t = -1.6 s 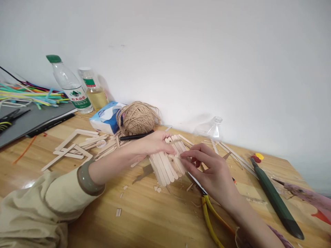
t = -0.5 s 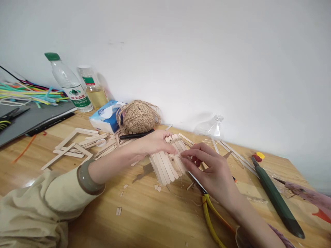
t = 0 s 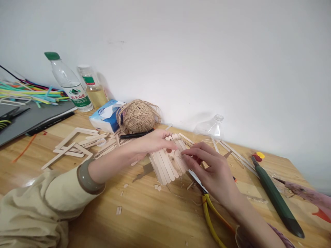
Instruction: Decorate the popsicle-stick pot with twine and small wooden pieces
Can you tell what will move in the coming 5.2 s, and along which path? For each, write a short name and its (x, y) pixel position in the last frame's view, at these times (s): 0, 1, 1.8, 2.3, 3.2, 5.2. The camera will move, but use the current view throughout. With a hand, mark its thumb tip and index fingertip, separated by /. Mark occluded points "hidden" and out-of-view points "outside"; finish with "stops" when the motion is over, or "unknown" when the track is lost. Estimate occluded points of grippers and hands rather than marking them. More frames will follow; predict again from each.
popsicle-stick pot: (169, 161) (165, 145) (170, 152) (173, 158) (173, 162) (163, 135)
small rounded wooden piece: (180, 154) (170, 134) (175, 144) (176, 150) (177, 154) (165, 126)
small rounded wooden piece: (159, 188) (158, 187) (186, 154) (175, 153) (177, 158) (163, 128)
left hand: (180, 149)/(183, 147) (171, 125)/(168, 130) (171, 140)/(173, 137) (169, 150)/(176, 139) (171, 154)/(181, 142) (161, 128)/(165, 122)
right hand: (187, 155)/(181, 155) (165, 188)/(158, 191) (194, 159)/(192, 159) (184, 158)/(180, 158) (184, 162)/(178, 165) (172, 185)/(168, 192)

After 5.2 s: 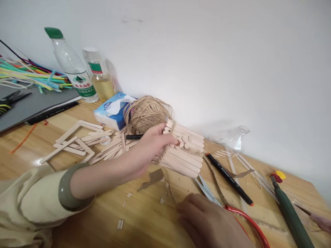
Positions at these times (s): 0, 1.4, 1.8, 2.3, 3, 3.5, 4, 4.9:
popsicle-stick pot: (181, 150) (181, 154) (178, 149) (178, 147) (177, 147) (190, 174) (193, 184) (196, 185)
small rounded wooden piece: (185, 139) (186, 142) (183, 137) (182, 135) (181, 134) (195, 163) (201, 175) (204, 179)
small rounded wooden piece: (187, 146) (187, 149) (185, 144) (183, 142) (183, 141) (196, 171) (202, 184) (205, 188)
small rounded wooden piece: (162, 200) hidden hidden (160, 184) (159, 188) (218, 184) (208, 183) (207, 185)
left hand: (180, 141)/(184, 133) (181, 143)/(181, 138) (177, 139)/(176, 136) (177, 137)/(174, 134) (177, 136)/(177, 135) (191, 163)/(202, 151) (196, 173)/(209, 156) (201, 177)/(210, 159)
right hand: (182, 204)/(176, 212) (189, 184)/(183, 189) (171, 189)/(166, 187) (165, 183)/(163, 185) (166, 190)/(161, 194) (228, 190)/(224, 193) (217, 196)/(211, 195) (213, 188)/(212, 197)

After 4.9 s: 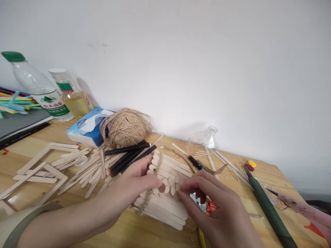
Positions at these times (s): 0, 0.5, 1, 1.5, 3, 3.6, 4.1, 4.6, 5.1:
left hand: (168, 181)/(178, 162) (168, 178)/(176, 161) (167, 178)/(175, 163) (164, 180)/(176, 159) (167, 180)/(176, 163) (164, 177)/(175, 162) (164, 178)/(174, 164) (163, 179)/(173, 164) (164, 181)/(172, 169)
right hand: (184, 189)/(183, 198) (182, 190)/(182, 198) (182, 191)/(181, 200) (175, 195)/(172, 200) (183, 189)/(181, 197) (184, 189)/(181, 191) (183, 189)/(181, 193) (191, 189)/(185, 188) (197, 191)/(178, 186)

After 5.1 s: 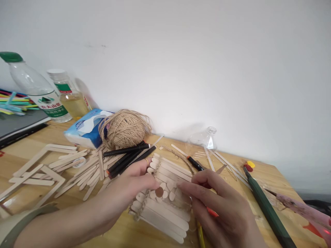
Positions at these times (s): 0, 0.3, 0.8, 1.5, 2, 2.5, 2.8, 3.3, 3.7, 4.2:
popsicle-stick pot: (164, 198) (164, 198) (161, 193) (150, 193) (149, 195) (149, 196) (149, 202) stops
small rounded wooden piece: (170, 186) (170, 186) (168, 181) (158, 184) (158, 188) (158, 187) (157, 193) stops
small rounded wooden piece: (172, 196) (172, 196) (170, 191) (155, 193) (155, 196) (155, 196) (155, 202) stops
small rounded wooden piece: (176, 185) (175, 186) (174, 183) (162, 190) (162, 192) (162, 193) (161, 199) (162, 200) (160, 201) (159, 200)
left hand: (163, 183)/(171, 170) (163, 181)/(173, 168) (161, 179)/(169, 173) (151, 175)/(159, 167) (152, 177)/(158, 171) (151, 178)/(157, 172) (152, 182)/(157, 179) (152, 184)/(160, 180) (152, 184)/(156, 180) (151, 185)/(159, 183)
right hand: (196, 192)/(178, 187) (194, 192)/(175, 185) (200, 186)/(186, 180) (187, 196)/(169, 189) (185, 198)/(164, 190) (178, 196)/(168, 193) (171, 197)/(160, 199) (171, 197)/(162, 200) (178, 195)/(170, 198) (182, 189)/(176, 193)

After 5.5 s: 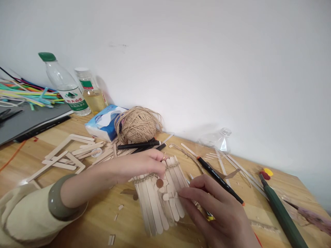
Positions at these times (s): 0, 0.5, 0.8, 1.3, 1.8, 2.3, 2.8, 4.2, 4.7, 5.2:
popsicle-stick pot: (161, 195) (160, 195) (161, 195) (160, 194) (160, 194) (159, 172) (155, 166) (156, 166) (156, 169) (156, 171)
small rounded wooden piece: (169, 188) (169, 188) (168, 188) (169, 187) (169, 187) (166, 164) (162, 157) (163, 158) (163, 161) (163, 163)
small rounded wooden piece: (166, 197) (165, 197) (166, 197) (166, 196) (166, 195) (164, 171) (160, 164) (161, 164) (161, 167) (161, 170)
small rounded wooden piece: (172, 195) (171, 195) (172, 195) (171, 195) (171, 194) (168, 170) (164, 163) (165, 164) (165, 166) (165, 169)
left hand: (164, 179)/(173, 178) (164, 178)/(174, 179) (165, 178)/(173, 179) (164, 178)/(173, 177) (162, 178)/(172, 176) (158, 159)/(160, 156) (154, 152)/(156, 151) (154, 153)/(158, 151) unknown
right hand: (186, 197)/(177, 198) (186, 197)/(176, 198) (186, 197)/(176, 198) (186, 199)/(177, 199) (188, 197)/(178, 197) (204, 189)/(202, 192) (169, 227)/(168, 242) (189, 186)/(184, 185) (182, 190)/(179, 197) (191, 188)/(184, 187)

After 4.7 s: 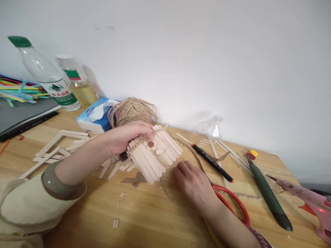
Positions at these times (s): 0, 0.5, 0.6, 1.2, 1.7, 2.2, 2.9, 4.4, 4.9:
popsicle-stick pot: (155, 155) (155, 157) (156, 157) (156, 157) (164, 180) (164, 182) (164, 186) (164, 186) (166, 179)
small rounded wooden piece: (161, 147) (161, 150) (162, 149) (161, 150) (170, 172) (171, 175) (171, 178) (171, 178) (173, 170)
small rounded wooden piece: (159, 153) (160, 156) (160, 156) (159, 156) (168, 179) (168, 182) (168, 185) (168, 186) (171, 179)
small rounded wooden piece: (163, 152) (163, 154) (163, 154) (164, 155) (173, 179) (174, 181) (173, 184) (173, 185) (176, 177)
small rounded wooden piece: hidden hidden hidden (197, 156) (188, 169) (182, 174) (180, 179) (177, 179) (179, 170)
right hand: (180, 174)/(178, 180) (188, 171)/(182, 172) (183, 174)/(178, 175) (203, 159)/(196, 159) (189, 168)/(186, 170) (185, 169)/(182, 177) (185, 173)/(180, 182) (185, 171)/(182, 178) (190, 171)/(187, 180)

